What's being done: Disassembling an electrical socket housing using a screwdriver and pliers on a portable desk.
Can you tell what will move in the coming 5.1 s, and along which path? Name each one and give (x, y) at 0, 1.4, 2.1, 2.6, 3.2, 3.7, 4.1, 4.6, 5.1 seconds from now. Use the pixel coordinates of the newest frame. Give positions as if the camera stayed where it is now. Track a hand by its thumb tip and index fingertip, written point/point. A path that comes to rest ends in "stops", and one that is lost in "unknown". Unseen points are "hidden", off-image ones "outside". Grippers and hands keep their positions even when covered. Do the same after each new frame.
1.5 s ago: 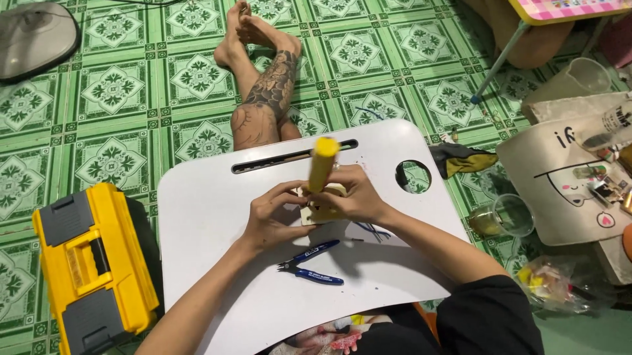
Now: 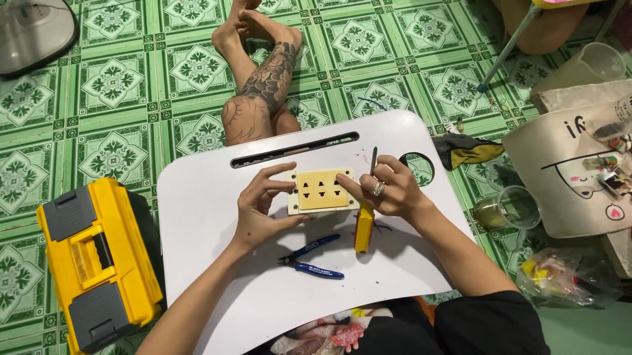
yellow and red screwdriver: (366, 215) (368, 213) (366, 215) (367, 216) (378, 198) (382, 197) (381, 198) (374, 203) (376, 203)
cream socket faceplate: (322, 191) (322, 188) (321, 192) (321, 190) (340, 162) (345, 160) (343, 160) (335, 166) (338, 164)
left hand: (309, 218)/(296, 186) (297, 196)/(297, 184) (300, 198)/(295, 188) (294, 192)/(289, 186) (315, 223)/(314, 222) (330, 238)/(333, 241) (340, 245)/(329, 241) (339, 242)/(330, 246) (333, 248)/(330, 250)
right hand: (344, 178)/(347, 179) (344, 172)/(358, 179) (343, 176)/(358, 186) (347, 175)/(357, 182) (374, 155)/(367, 154) (380, 154)/(371, 151) (380, 154)/(368, 151) (368, 161)/(360, 158) (375, 160)/(363, 156)

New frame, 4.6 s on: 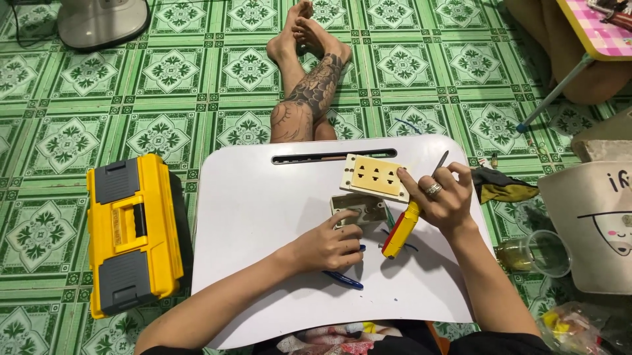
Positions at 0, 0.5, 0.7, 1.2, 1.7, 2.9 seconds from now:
yellow and red screwdriver: (408, 219) (410, 219) (410, 219) (411, 218) (400, 232) (430, 171)
cream socket faceplate: (375, 177) (378, 175) (377, 176) (377, 176) (363, 192) (308, 164)
left hand: (368, 251)/(357, 253) (362, 255)/(357, 257) (363, 255)/(356, 257) (362, 251)/(361, 250) (340, 203)/(348, 192) (294, 164)/(290, 158)
right hand: (409, 177)/(401, 173) (415, 177)/(404, 172) (414, 176)/(405, 171) (411, 174)/(407, 173) (401, 191)/(388, 186) (390, 177)/(398, 173)

